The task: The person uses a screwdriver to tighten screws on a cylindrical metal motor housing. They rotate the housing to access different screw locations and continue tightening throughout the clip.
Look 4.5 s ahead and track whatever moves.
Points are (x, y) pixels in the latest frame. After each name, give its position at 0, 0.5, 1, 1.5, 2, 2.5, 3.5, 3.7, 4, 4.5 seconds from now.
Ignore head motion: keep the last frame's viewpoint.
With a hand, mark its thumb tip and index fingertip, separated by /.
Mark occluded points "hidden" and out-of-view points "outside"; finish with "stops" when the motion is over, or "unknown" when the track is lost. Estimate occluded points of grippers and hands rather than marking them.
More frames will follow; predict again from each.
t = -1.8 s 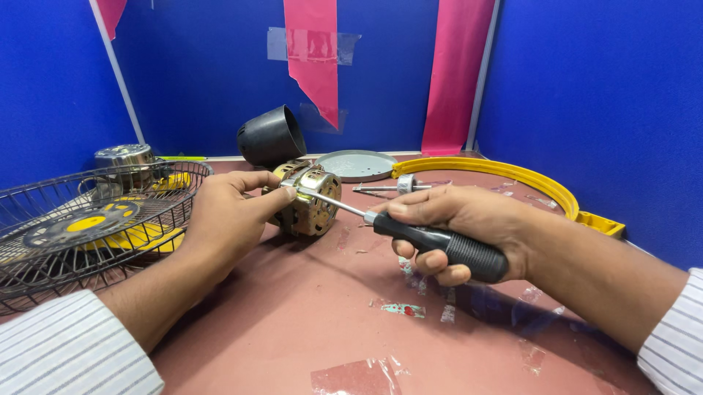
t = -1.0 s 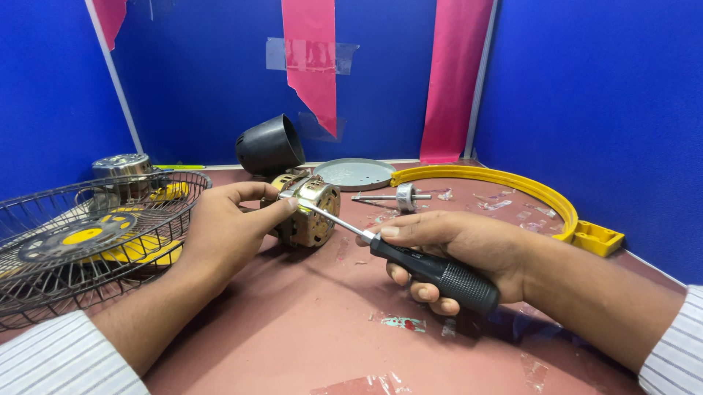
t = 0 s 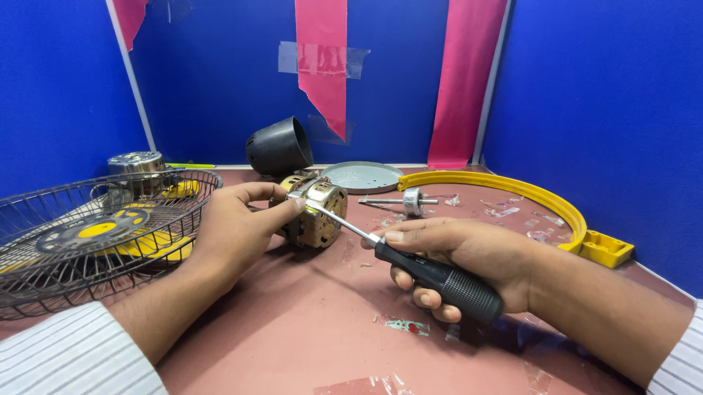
black-handled screwdriver: (408, 263) (404, 267) (404, 265) (407, 264) (408, 239) (414, 225) (407, 214) (402, 225) (404, 241) (408, 251)
right hand: (393, 233)/(384, 247) (388, 237)/(381, 248) (387, 236)/(375, 244) (385, 248)/(376, 247) (399, 257)/(370, 213) (408, 242)/(397, 206) (402, 229)/(396, 205) (397, 238)/(391, 221) (402, 216)/(392, 241) (390, 236)/(389, 245)

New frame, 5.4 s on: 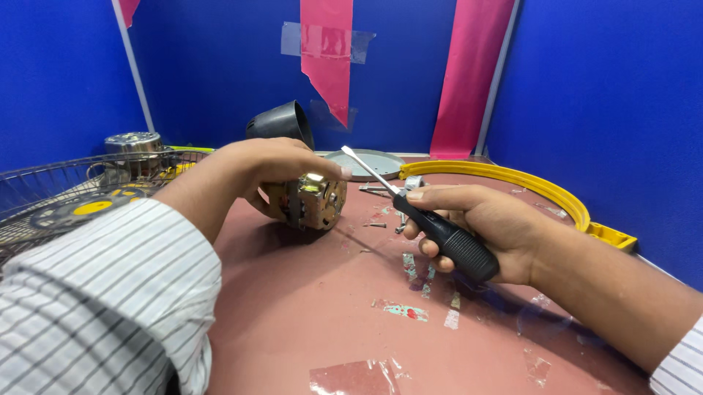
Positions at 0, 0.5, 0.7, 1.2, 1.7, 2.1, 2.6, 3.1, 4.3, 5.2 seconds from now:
black-handled screwdriver: (421, 217) (423, 212) (422, 210) (421, 210) (425, 215) (425, 215) (420, 216) (435, 217) stops
brass-colored cylindrical motor housing: (308, 199) (301, 199) (297, 201) (311, 204) (308, 219) (312, 219) stops
left hand: (344, 176)/(320, 176) (330, 203)/(290, 168) (336, 210)/(284, 169) (349, 221)/(296, 168) (273, 160)/(292, 164) (288, 203)/(298, 187) (291, 193)/(300, 181) (282, 201)/(287, 187) (231, 106)/(238, 133) (253, 118)/(261, 133)
right hand: (416, 193)/(415, 214) (419, 187)/(412, 205) (419, 187)/(410, 204) (417, 183)/(403, 189) (414, 195)/(403, 194) (413, 196)/(402, 192) (412, 202)/(400, 193) (444, 225)/(423, 208) (436, 222)/(422, 206) (435, 223)/(418, 207)

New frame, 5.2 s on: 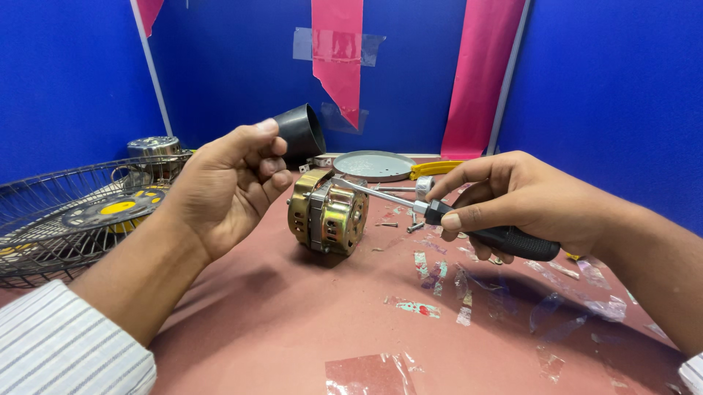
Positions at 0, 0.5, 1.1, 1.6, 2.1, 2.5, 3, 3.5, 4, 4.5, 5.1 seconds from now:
black-handled screwdriver: (445, 214) (447, 207) (449, 214) (450, 217) (451, 218) (451, 218) (450, 210) (453, 205) (458, 223) stops
brass-colored cylindrical motor housing: (327, 214) (329, 212) (336, 203) (335, 204) (336, 204) (336, 204) (337, 204) (338, 204) stops
left hand: (267, 120)/(274, 135) (350, 235)/(308, 148) (306, 169)/(321, 167) (318, 182)/(311, 157) (316, 196)/(316, 183) (319, 195)/(320, 183) (319, 193)/(324, 178) stops
right hand: (448, 222)/(431, 206) (451, 213)/(435, 195) (452, 213)/(433, 206) (453, 216)/(433, 206) (454, 224)/(436, 207) (452, 228)/(435, 209) (452, 233)/(431, 207) (452, 226)/(428, 197) (464, 213)/(428, 202) stops

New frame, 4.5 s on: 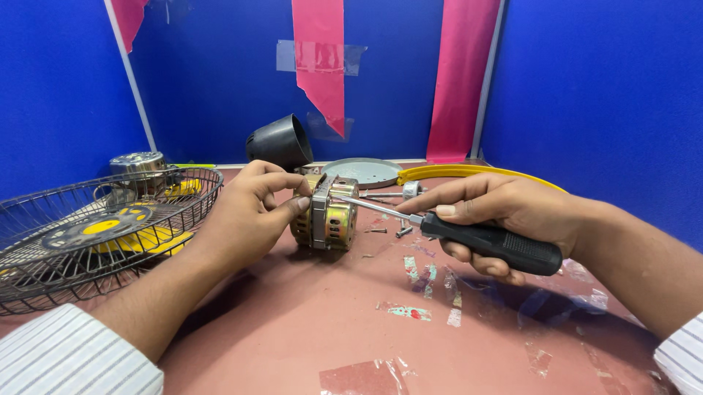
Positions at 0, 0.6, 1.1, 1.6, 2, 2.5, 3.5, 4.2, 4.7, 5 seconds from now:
right hand: (446, 207)/(401, 204) (444, 212)/(401, 211) (451, 209)/(409, 202) (456, 208)/(415, 203) (453, 217)/(410, 209) (454, 214)/(410, 208) (441, 241)/(403, 201) (435, 241)/(403, 206) (426, 231)/(397, 222) (424, 231)/(395, 220)

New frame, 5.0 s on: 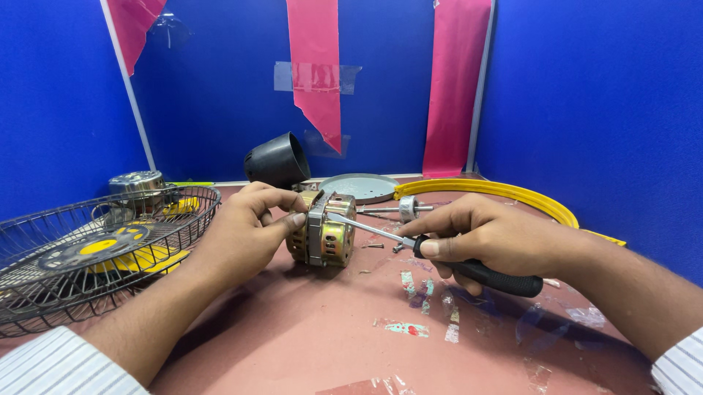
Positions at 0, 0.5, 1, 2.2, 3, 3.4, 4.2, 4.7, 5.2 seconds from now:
black-handled screwdriver: (431, 251) (431, 252) (431, 242) (433, 256) (426, 256) (425, 256) (429, 233) (430, 238) (435, 257)
right hand: (418, 249)/(390, 237) (418, 252)/(390, 239) (421, 261)/(388, 229) (424, 238)/(388, 225) (416, 263)/(396, 250) (411, 260)/(395, 252) (428, 251)/(399, 219) (427, 253)/(403, 231) (425, 237)/(396, 229)

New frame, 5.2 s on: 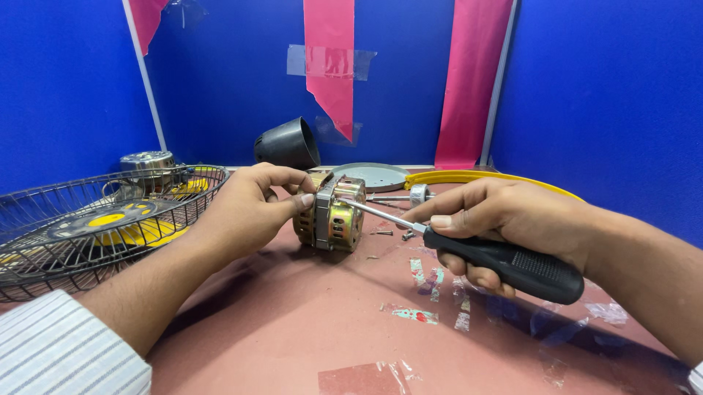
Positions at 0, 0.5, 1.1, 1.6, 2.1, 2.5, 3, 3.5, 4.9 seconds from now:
black-handled screwdriver: (449, 244) (444, 245) (444, 246) (442, 227) (446, 203) (431, 186) (434, 160) (417, 197) (407, 213)
left hand: (310, 202)/(312, 193) (311, 203)/(312, 192) (311, 200)/(312, 195) (310, 202)/(310, 191) (309, 202)/(309, 191) (308, 203)/(308, 193) (360, 241)/(304, 190) (335, 225)/(295, 180) (327, 222)/(298, 180)
right hand: (440, 221)/(409, 214) (436, 221)/(400, 216) (431, 232)/(391, 217) (434, 248)/(407, 211) (459, 199)/(406, 174) (451, 197)/(442, 184) (450, 179)/(452, 156) (429, 206)/(423, 181) (415, 206)/(399, 197)

